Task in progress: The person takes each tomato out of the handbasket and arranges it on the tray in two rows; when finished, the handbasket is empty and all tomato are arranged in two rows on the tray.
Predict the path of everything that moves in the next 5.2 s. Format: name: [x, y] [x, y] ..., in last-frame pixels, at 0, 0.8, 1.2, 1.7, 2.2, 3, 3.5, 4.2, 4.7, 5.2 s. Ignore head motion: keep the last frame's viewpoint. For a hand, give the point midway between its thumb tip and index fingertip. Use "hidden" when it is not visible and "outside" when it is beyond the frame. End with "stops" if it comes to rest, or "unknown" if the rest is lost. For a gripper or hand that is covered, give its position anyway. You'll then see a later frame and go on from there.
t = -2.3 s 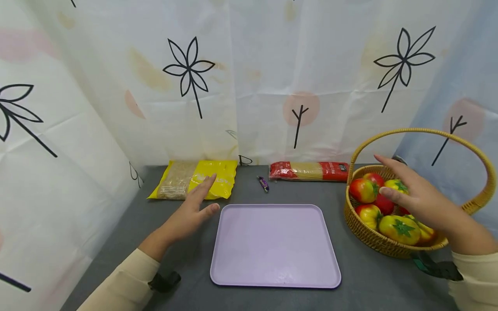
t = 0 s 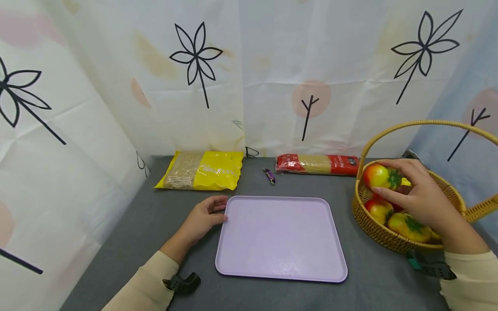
red and yellow tomato: [381, 177] [325, 200] [299, 202] [267, 200] [246, 203] [240, 202] stops
right hand: [378, 178] [321, 203] [292, 204] [260, 202] [240, 204] [232, 202] [240, 198] [273, 197] [323, 187] [379, 177]

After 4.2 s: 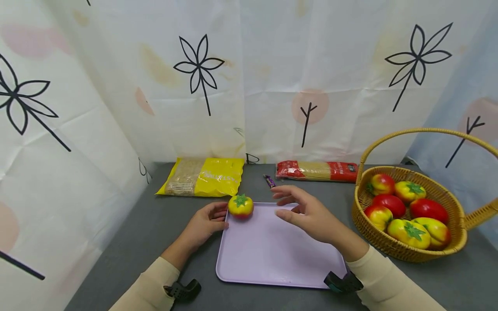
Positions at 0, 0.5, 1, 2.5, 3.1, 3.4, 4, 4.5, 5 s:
red and yellow tomato: [409, 233] [409, 233] [409, 233] [409, 233] [406, 232] [407, 223] [400, 208] [380, 203] [335, 216]
right hand: [273, 202] [322, 191] [376, 181] [401, 219] [399, 227] [401, 215] [400, 201] [378, 200] [330, 215]

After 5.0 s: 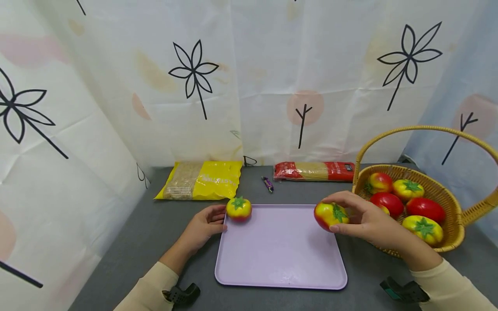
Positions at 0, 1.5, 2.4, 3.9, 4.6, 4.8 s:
red and yellow tomato: [331, 216] [266, 209] stops
right hand: [327, 215] [259, 211] [266, 199] [361, 176] [387, 176] [384, 184]

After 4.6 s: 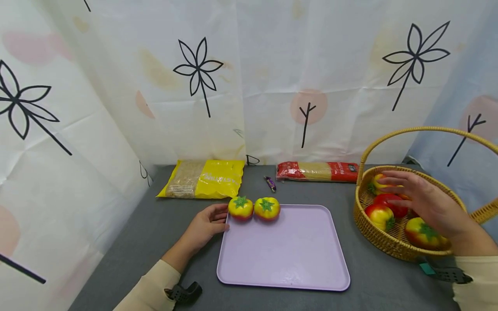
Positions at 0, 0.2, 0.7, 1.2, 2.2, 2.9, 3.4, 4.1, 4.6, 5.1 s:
red and yellow tomato: [380, 217] [380, 217] [380, 217] [383, 215] [380, 201] [359, 197] [338, 201] [306, 213] [298, 208] [295, 209]
right hand: [393, 176] [389, 185] [377, 207] [379, 212] [381, 199] [361, 195] [337, 200] [305, 211] [295, 207] [293, 207]

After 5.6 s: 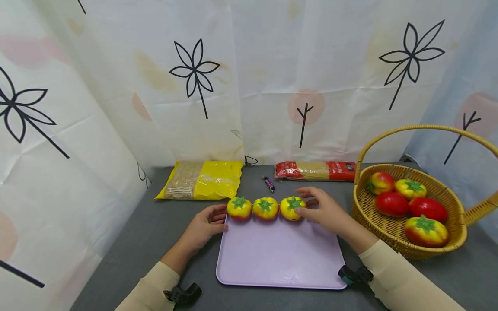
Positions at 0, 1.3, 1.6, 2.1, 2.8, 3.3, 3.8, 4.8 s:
red and yellow tomato: [392, 204] [392, 204] [392, 204] [392, 204] [388, 204] [375, 203] [377, 202] [378, 185]
right hand: [295, 200] [367, 171] [381, 167] [394, 167] [390, 179] [372, 198] [374, 200] [375, 183]

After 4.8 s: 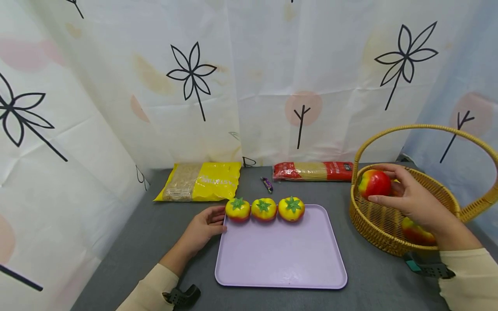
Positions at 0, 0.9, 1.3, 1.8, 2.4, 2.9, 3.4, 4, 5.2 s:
red and yellow tomato: [374, 184] [348, 192] [338, 200] [326, 206] [319, 207] [318, 211] stops
right hand: [372, 182] [350, 183] [339, 195] [320, 204] [316, 206] [314, 210] [315, 211] [316, 210] [343, 181]

